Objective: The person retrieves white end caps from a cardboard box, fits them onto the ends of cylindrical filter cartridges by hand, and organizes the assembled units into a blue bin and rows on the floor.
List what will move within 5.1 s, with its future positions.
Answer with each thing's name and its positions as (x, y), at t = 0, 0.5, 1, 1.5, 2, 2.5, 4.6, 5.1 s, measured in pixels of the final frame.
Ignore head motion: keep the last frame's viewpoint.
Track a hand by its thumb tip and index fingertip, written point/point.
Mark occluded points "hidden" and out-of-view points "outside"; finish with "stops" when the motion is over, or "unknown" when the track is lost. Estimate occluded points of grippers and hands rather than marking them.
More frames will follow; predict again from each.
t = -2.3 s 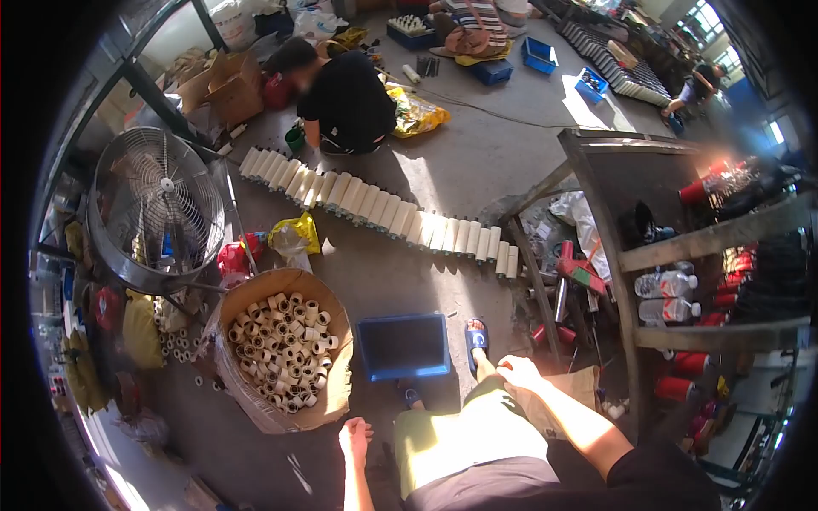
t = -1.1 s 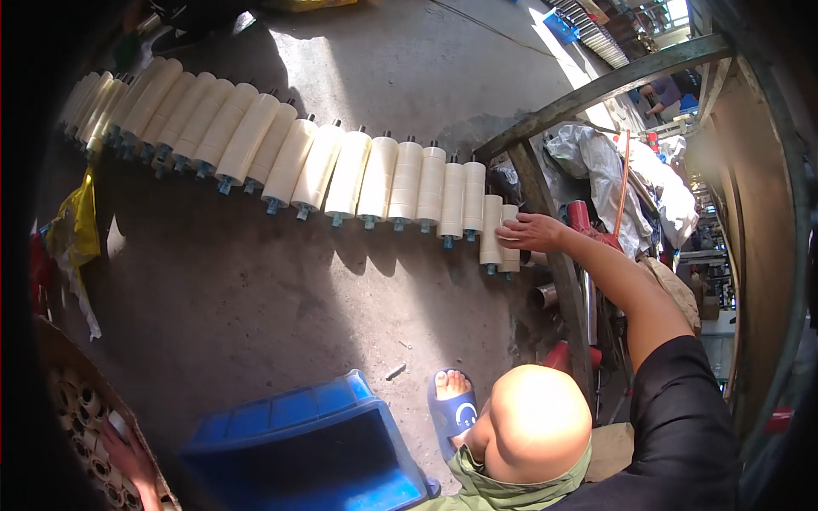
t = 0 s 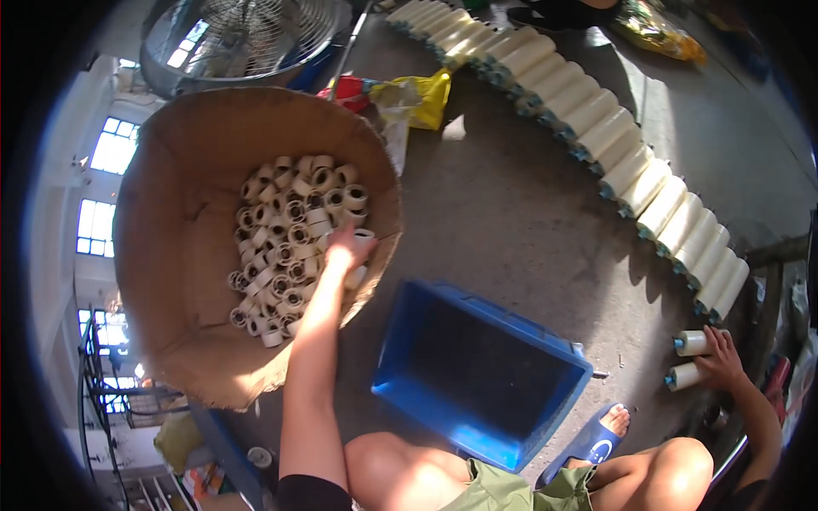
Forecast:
white cylindrical cartridge: (695, 342) (678, 336) (567, 277) (524, 381) (520, 385) (571, 312) (483, 358) (444, 378)
white cylindrical cartridge: (688, 374) (659, 367) (579, 343) (579, 395) (560, 394) (565, 374) (450, 373) (433, 359)
white end cap: hidden hidden (357, 224) (449, 299) (483, 326) (542, 287) hidden hidden
white end cap: hidden hidden (380, 258) (443, 332) (451, 340) (433, 335) (461, 319) (442, 301)
left hand: (373, 242)/(351, 221) (385, 245)/(361, 228) (323, 220)/(374, 206) (431, 309)/(466, 283) (481, 356)/(485, 300) (417, 334)/(440, 252) unknown
right hand: (705, 380)/(700, 355) (671, 383)/(678, 360) (583, 389)/(572, 312) (601, 441)/(543, 393) (593, 430)/(540, 390) (562, 410)/(566, 344) (447, 384)/(471, 376) (455, 399)/(466, 377)

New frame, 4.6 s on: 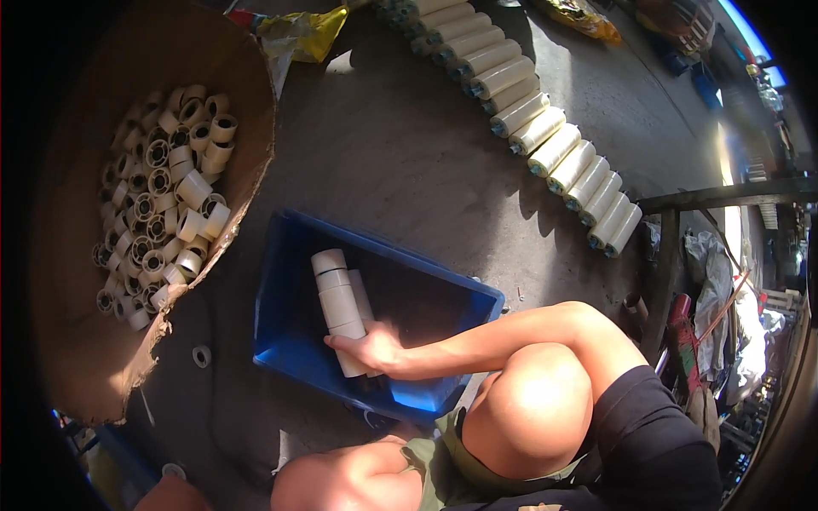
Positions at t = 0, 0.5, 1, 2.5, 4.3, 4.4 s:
white cylindrical cartridge: (362, 304) (322, 335) (321, 338) (331, 260) stops
white cylindrical cartridge: (340, 314) (318, 295) (318, 295) (296, 262) (313, 235) (313, 235)
white end cap: (329, 263) (306, 244) (306, 244) (311, 229) (342, 195) (342, 195)
right hand: (327, 340)/(350, 328) (338, 357)/(345, 331) (337, 368)/(345, 345) (382, 330)/(374, 322) (633, 242)/(629, 229) (620, 236)/(606, 227)

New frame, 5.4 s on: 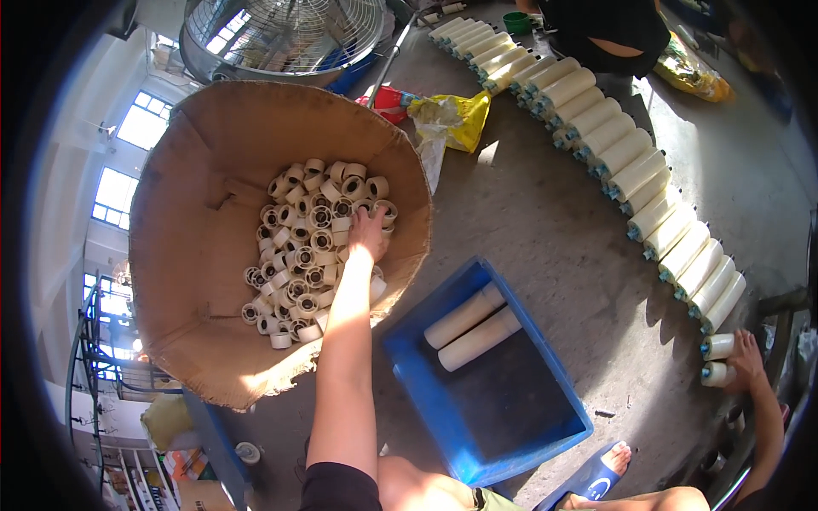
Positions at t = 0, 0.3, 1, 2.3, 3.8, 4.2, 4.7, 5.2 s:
white cylindrical cartridge: (720, 346) (722, 373) (686, 355) (600, 346) (529, 389) (535, 390) (540, 390) (539, 356)
white cylindrical cartridge: (718, 374) (707, 407) (672, 402) (583, 404) (533, 450) (500, 426) (500, 396) (504, 356)
white end cap: hidden hidden (409, 259) (541, 380) (491, 443) (509, 346) (541, 362) (537, 325)
white end cap: hidden hidden (412, 294) (519, 373) (482, 376) (522, 374) (559, 371) (553, 346)
left hand: (406, 228)/(409, 197) (406, 229)/(405, 201) (383, 254)/(418, 259) (550, 410)/(548, 367) (510, 344)/(505, 301) (369, 263)/(391, 247) (364, 326)/(386, 320) (467, 356)/(467, 349)
right hand: (746, 379)/(747, 353) (714, 417)/(724, 387) (655, 416)/(674, 373) (594, 417)/(602, 377) (568, 450)/(557, 416) (486, 438)/(501, 429) (487, 392)/(507, 402) (495, 347)/(520, 363)

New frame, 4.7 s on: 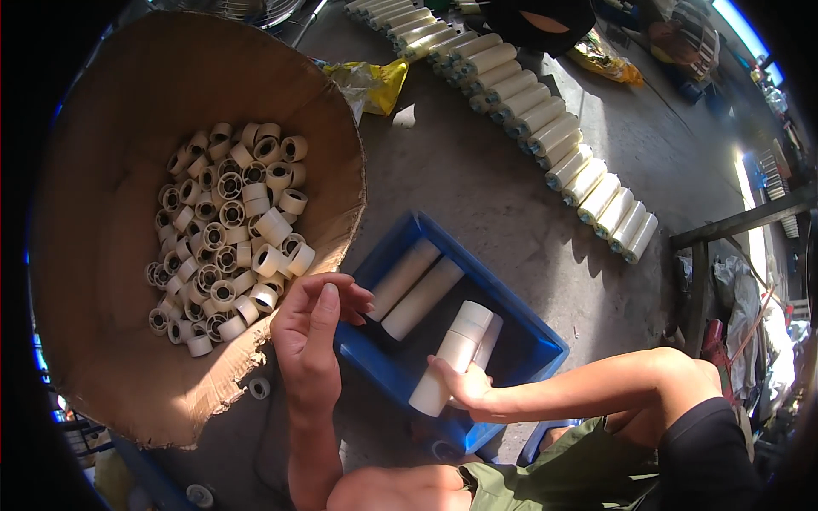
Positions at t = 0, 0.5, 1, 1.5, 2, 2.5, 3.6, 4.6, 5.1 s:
white cylindrical cartridge: (487, 342) (470, 313) (453, 323) (457, 327) (454, 330) (477, 334) stops
white cylindrical cartridge: (451, 358) (442, 319) (444, 306) (451, 310) (446, 311) (456, 312) stops
white cylindrical cartridge: (628, 227) (628, 227) (628, 227) (628, 227) (628, 227) (628, 227) (621, 246) (544, 231) (530, 249)
white cylindrical cartridge: (642, 238) (642, 238) (642, 238) (642, 238) (642, 238) (642, 238) (634, 272) (552, 291) (530, 301)
white end cap: (473, 319) (460, 286) (459, 284) (459, 286) (458, 284) (465, 284) stops
white end cap: (493, 323) (477, 303) (471, 306) (471, 302) (470, 304) (488, 301) stops
white end cap: hidden hidden hidden hidden hidden hidden hidden (451, 261) (462, 287)
white end cap: hidden hidden hidden hidden hidden hidden hidden (478, 228) (506, 256)
left hand: (327, 288)/(349, 279) (408, 324)/(403, 318) (416, 331)/(411, 307) (425, 329)/(417, 310) (423, 351)/(388, 326) (435, 365)/(426, 314) (280, 231)/(256, 231) (502, 272)/(485, 216) (532, 304)/(512, 251)
right hand: (433, 360)/(450, 368) (425, 313)/(449, 326) (428, 334)/(456, 343) (440, 339)/(460, 335) (444, 346)/(454, 339) (599, 249)/(592, 241) (644, 278)/(630, 256) (556, 310)/(557, 281) (535, 332)/(544, 288)

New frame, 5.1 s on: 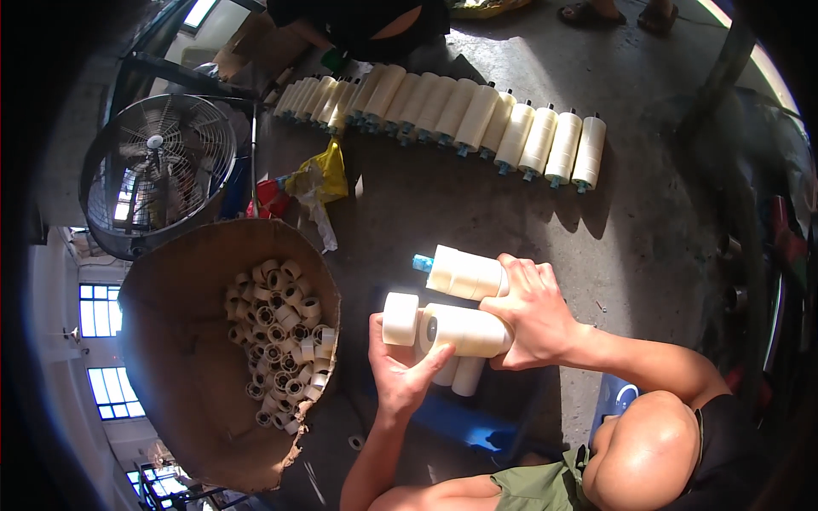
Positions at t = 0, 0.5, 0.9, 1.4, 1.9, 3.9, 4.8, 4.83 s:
white cylindrical cartridge: (467, 275) (450, 314) (439, 325) (447, 328) (459, 384) (497, 362) stops
white cylindrical cartridge: (470, 332) (463, 373) (479, 369) (475, 351) (503, 399) (523, 366) stops
white cylindrical cartridge: (564, 147) (564, 147) (564, 147) (564, 147) (564, 147) (584, 157) (602, 173) (600, 176)
white cylindrical cartridge: (589, 152) (589, 152) (589, 152) (589, 152) (589, 152) (615, 176) (619, 208) (618, 211)
white end cap: (435, 328) (428, 376) (451, 361) (460, 297) (502, 360) (530, 330) stops
white end cap: (400, 319) (381, 314) (405, 322) (443, 271) (477, 345) (502, 328) stops
left hand: (447, 347)/(407, 312) (368, 326)/(351, 300) (396, 341)/(371, 294) (440, 345)/(449, 319) (461, 409)/(448, 368) (328, 334)/(322, 327) (319, 315)/(317, 311) (315, 314)/(311, 309)
right hand: (501, 352)/(490, 309) (498, 391)/(473, 348) (502, 407)/(469, 361) (460, 374)/(455, 350) (481, 413)/(492, 398) (622, 158)/(599, 147) (630, 223)/(622, 193) (629, 227)/(622, 196)

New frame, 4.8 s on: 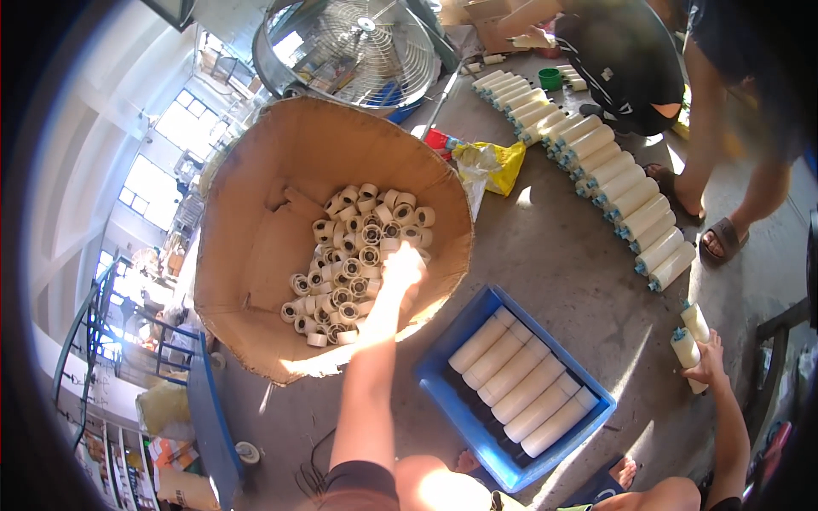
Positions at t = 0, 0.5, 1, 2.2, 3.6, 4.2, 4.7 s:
white cylindrical cartridge: (695, 322) (654, 328) (566, 363) (583, 363) (724, 288) (679, 320) hidden
white cylindrical cartridge: (689, 356) (652, 381) (571, 424) (580, 406) (718, 331) (663, 346) hidden
white end cap: hidden (463, 303) (509, 333) (545, 339) (704, 267) hidden hidden
white end cap: hidden (430, 288) (474, 310) (523, 380) (701, 299) (651, 318) hidden
left hand: (424, 266)/(422, 259) (435, 296)/(441, 271) (493, 337)/(491, 291) (510, 384)/(537, 359) (520, 350)/(519, 307) (385, 294)/(370, 275) (428, 273)/(409, 276)
right hand: (687, 374)/(697, 348) (633, 421)/(640, 384) (576, 445)/(576, 409) (571, 436)/(571, 387) (705, 363)/(716, 325) (675, 359)/(689, 330) (646, 311)/(643, 294)

